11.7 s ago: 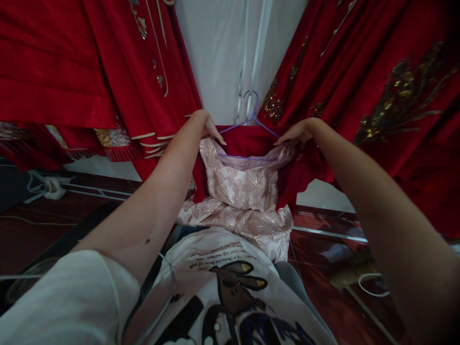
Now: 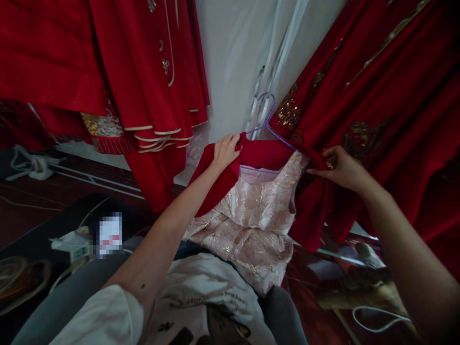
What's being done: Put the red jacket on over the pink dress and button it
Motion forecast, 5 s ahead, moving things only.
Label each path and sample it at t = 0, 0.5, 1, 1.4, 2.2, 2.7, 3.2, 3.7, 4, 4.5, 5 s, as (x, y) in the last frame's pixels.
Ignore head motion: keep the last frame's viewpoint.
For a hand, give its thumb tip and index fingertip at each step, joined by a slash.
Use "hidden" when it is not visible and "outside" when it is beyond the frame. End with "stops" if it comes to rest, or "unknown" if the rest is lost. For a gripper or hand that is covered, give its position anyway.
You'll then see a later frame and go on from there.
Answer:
red jacket with pearl buttons: (250, 159) (254, 163) (252, 172) (252, 173) (253, 175) (256, 174) (257, 174) (259, 174) stops
left hand: (239, 146)/(239, 141) (241, 147)/(239, 146) (245, 163)/(246, 155) (247, 173)/(245, 168) (249, 171)/(251, 173) (256, 172)/(253, 173) (257, 173)/(252, 176) (260, 172)/(256, 173) (258, 172)/(254, 172) (260, 169)/(256, 171) (259, 168)/(256, 167)
right hand: (311, 171)/(324, 157) (272, 165)/(273, 159) (257, 171)/(257, 165) (251, 178)/(258, 166) (257, 172)/(258, 166) (260, 168)/(259, 162) (259, 170)/(258, 163) (260, 168)/(259, 161) (260, 168)/(261, 160) (262, 167)/(263, 159) (262, 165)/(261, 156)

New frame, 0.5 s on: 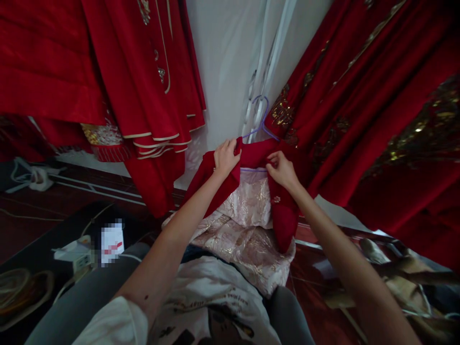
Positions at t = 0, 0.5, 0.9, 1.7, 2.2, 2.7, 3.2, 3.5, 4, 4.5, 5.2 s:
red jacket with pearl buttons: (250, 165) (248, 174) (248, 175) (248, 177) (250, 176) stops
left hand: (238, 150)/(236, 148) (242, 165)/(243, 157) (245, 174)/(243, 170) (246, 173)/(249, 174) (253, 173)/(250, 175) (255, 174)/(249, 177) (257, 173)/(253, 174) (255, 173)/(252, 174) (258, 171)/(254, 173) (256, 169)/(253, 168) (223, 185)/(221, 176)
right hand: (268, 166)/(269, 160) (254, 172)/(254, 167) (248, 180)/(255, 168) (254, 173)/(254, 168) (257, 170)/(255, 163) (256, 172)/(255, 164) (256, 169)/(256, 163) (257, 169)/(257, 162) (259, 169)/(259, 161) (259, 166)/(258, 158) (278, 195)/(280, 187)

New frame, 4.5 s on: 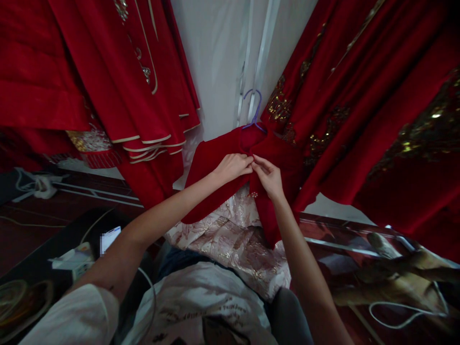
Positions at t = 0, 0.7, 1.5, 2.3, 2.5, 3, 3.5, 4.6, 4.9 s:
red jacket with pearl buttons: (249, 173) (247, 177) (240, 178) (241, 181) (241, 180) (241, 180) (240, 180) (242, 183) (243, 183)
left hand: (251, 168)/(249, 167) (219, 186)/(215, 177) (223, 182)/(223, 177) (224, 181)/(223, 177) (226, 180)/(222, 176) (223, 178)/(224, 175) (215, 181)/(217, 178) (220, 210)/(219, 205) (221, 211)/(221, 207)
right hand: (254, 165)/(252, 156) (273, 195)/(276, 186) (228, 176)/(228, 174) (228, 180)/(229, 177) (229, 177)/(229, 175) (228, 176)/(228, 174) (229, 178)/(225, 175) (237, 216)/(237, 205) (237, 211)/(237, 205)

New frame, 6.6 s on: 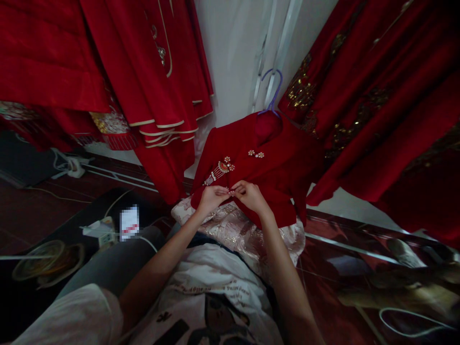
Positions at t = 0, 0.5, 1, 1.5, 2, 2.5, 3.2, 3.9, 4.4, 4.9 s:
left hand: (233, 195)/(229, 192) (228, 193)/(229, 190) (231, 196)/(231, 193) (233, 196)/(228, 195) (234, 193)/(229, 191) (230, 168)/(231, 167) (255, 157)/(258, 154) (261, 157)/(262, 158) (258, 149)/(260, 153) (250, 149)/(256, 131)
right hand: (235, 193)/(232, 190) (236, 193)/(235, 189) (238, 198)/(239, 196) (234, 196)/(237, 195) (234, 197)/(238, 197) (242, 201)/(244, 199) (246, 203)/(247, 202) (267, 194)/(262, 186) (264, 141)/(268, 131) (256, 130)/(270, 127)

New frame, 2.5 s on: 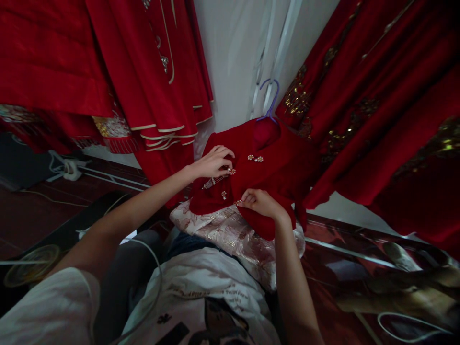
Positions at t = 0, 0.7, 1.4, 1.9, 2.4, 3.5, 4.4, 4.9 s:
pink brocade dress: (233, 234) (233, 234) (233, 234) (233, 234) (233, 234) (243, 211) (247, 211) (247, 218)
red jacket with pearl buttons: (252, 174) (253, 175) (256, 179) (256, 175) (251, 174) (253, 154) (309, 236) (309, 236)
left hand: (229, 172)/(231, 171) (253, 161)/(256, 158) (260, 162)/(260, 162) (257, 153)/(259, 158) (249, 153)/(255, 136) (218, 132)/(220, 139) (209, 144)/(202, 153) (256, 172)/(253, 171)
right hand: (241, 204)/(243, 203) (245, 206)/(246, 206) (265, 197)/(260, 190) (263, 146)/(266, 137) (255, 135)/(268, 133) (313, 142)/(312, 155) (327, 168)/(326, 168) (298, 169)/(298, 169)

